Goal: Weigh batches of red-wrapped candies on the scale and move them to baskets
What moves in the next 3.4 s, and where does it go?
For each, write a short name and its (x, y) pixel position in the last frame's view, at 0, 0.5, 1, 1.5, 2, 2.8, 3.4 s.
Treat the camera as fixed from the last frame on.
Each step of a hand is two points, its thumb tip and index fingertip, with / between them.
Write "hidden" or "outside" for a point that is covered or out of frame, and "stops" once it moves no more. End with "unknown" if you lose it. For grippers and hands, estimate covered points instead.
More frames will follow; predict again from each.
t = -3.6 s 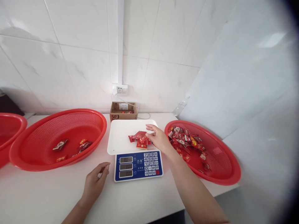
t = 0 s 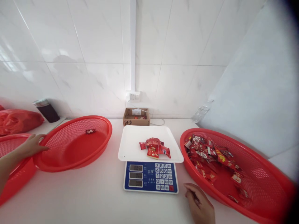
red plastic basket: (73, 143) (72, 157) (72, 161) stops
red candy packet: (153, 142) (153, 142) (153, 142) (155, 141) (157, 140) (92, 159) (92, 159)
left hand: (54, 137)/(48, 136) (60, 138)/(56, 132) (77, 130)/(74, 125) (165, 160)/(163, 138) (158, 138)/(157, 139) (150, 147)/(147, 135) (161, 146)/(156, 139)

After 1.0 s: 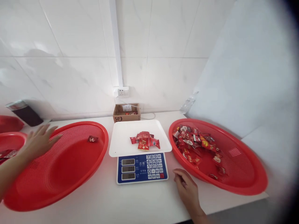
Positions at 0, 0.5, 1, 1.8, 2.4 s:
red candy packet: (143, 136) (145, 135) (146, 133) (80, 159) (80, 159)
left hand: (61, 132)/(59, 127) (154, 152)/(152, 131) (148, 132)/(146, 133) (139, 141)/(137, 130) (151, 139)/(146, 133)

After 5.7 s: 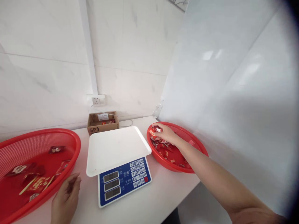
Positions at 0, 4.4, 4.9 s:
dark red candy with white logo: (158, 129) (120, 142) (120, 142)
right hand: (154, 134)/(151, 127) (160, 140)/(157, 134) (166, 140)/(161, 135)

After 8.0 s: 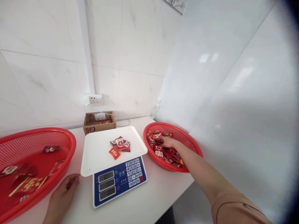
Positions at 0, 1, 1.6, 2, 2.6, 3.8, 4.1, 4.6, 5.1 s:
red candy with white label: hidden (164, 140) (118, 143) (118, 135) stops
long red candy: hidden hidden hidden hidden (123, 151) (124, 148) (127, 146) (128, 150) (128, 150)
right hand: (159, 144)/(159, 141) (166, 138)/(163, 134) (121, 138)/(117, 139) (127, 136)/(127, 140) (121, 141)/(121, 140) (122, 153)/(120, 142) (128, 150)/(123, 142) (137, 148)/(135, 140) (161, 162)/(160, 157)

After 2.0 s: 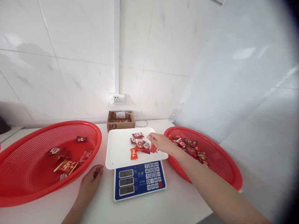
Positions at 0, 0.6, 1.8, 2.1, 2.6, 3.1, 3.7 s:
right hand: (148, 136)/(147, 140) (142, 140)/(141, 140) (142, 153)/(140, 141) (148, 150)/(143, 141) (158, 150)/(156, 142) (184, 171)/(182, 165) (184, 169)/(182, 163)

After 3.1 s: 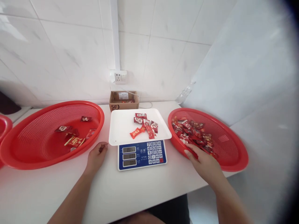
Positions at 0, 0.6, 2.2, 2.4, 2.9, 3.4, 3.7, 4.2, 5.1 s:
dark red and black candy: hidden hidden (216, 137) (217, 137) (166, 140) (144, 133) stops
left hand: (107, 146)/(107, 145) (107, 146)/(107, 145) (108, 146)/(107, 145) (108, 146)/(107, 145) (107, 146)/(107, 145) (108, 147)/(108, 146) (108, 147)/(108, 146) (101, 146)/(100, 144) (148, 121)/(142, 122)
right hand: (187, 150)/(185, 145) (186, 149)/(185, 144) (211, 140)/(210, 132) (210, 138)/(213, 131) (166, 142)/(166, 132) (160, 138)/(159, 131) (171, 149)/(170, 145) (170, 152)/(167, 149) (173, 154)/(169, 151)

